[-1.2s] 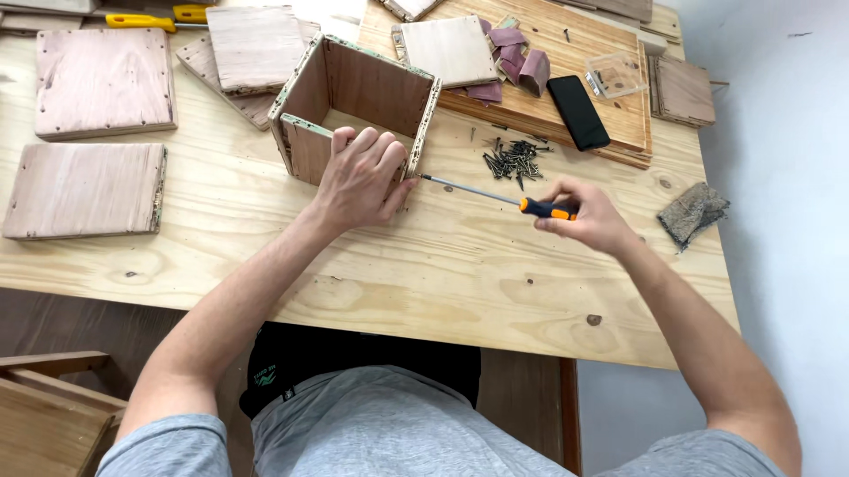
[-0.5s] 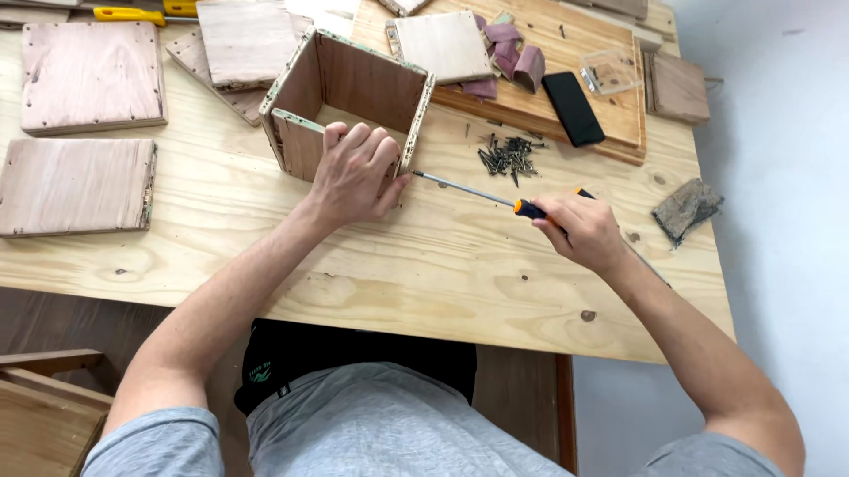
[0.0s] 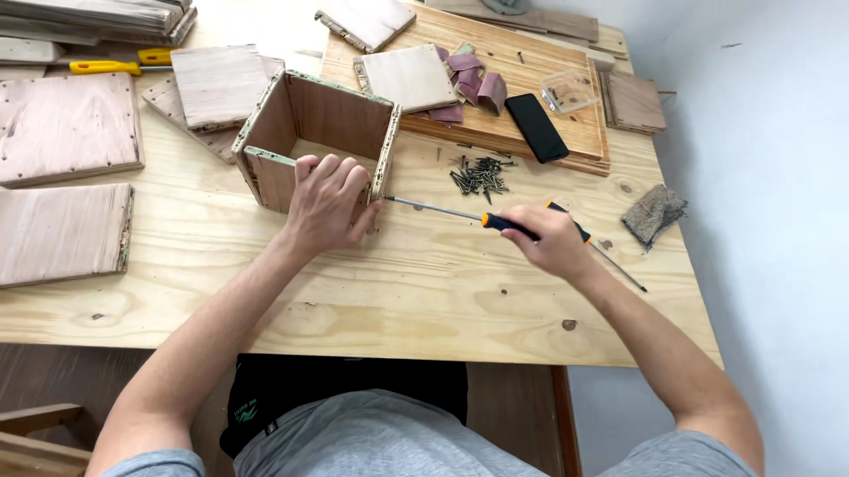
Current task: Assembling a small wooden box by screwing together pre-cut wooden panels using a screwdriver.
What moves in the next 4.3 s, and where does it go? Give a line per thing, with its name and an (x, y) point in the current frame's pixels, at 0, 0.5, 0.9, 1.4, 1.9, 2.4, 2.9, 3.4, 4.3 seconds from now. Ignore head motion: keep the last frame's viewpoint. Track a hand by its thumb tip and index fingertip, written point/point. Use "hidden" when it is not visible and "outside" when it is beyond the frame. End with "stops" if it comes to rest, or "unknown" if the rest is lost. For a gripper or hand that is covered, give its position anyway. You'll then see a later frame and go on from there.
black and orange screwdriver: (479, 219) (478, 220) (479, 219) (483, 249) (482, 253) (482, 253) (482, 253) (482, 253) hidden
small dark screw: hidden hidden hidden hidden hidden hidden (504, 172) (474, 211) (393, 206)
left hand: (377, 202)/(360, 186) (377, 205)/(360, 185) (378, 204)/(361, 186) (379, 204)/(366, 183) (381, 198)/(375, 171) (377, 196)/(375, 170) (379, 195)/(375, 172) (379, 196)/(375, 174) (372, 194)/(365, 171)
right hand: (501, 231)/(496, 215) (500, 233)/(493, 214) (497, 233)/(496, 213) (498, 260)/(501, 250) (512, 190)/(511, 187) (498, 186)/(496, 174) (511, 172)/(506, 172) (479, 222)/(471, 210) (399, 211)/(402, 202)

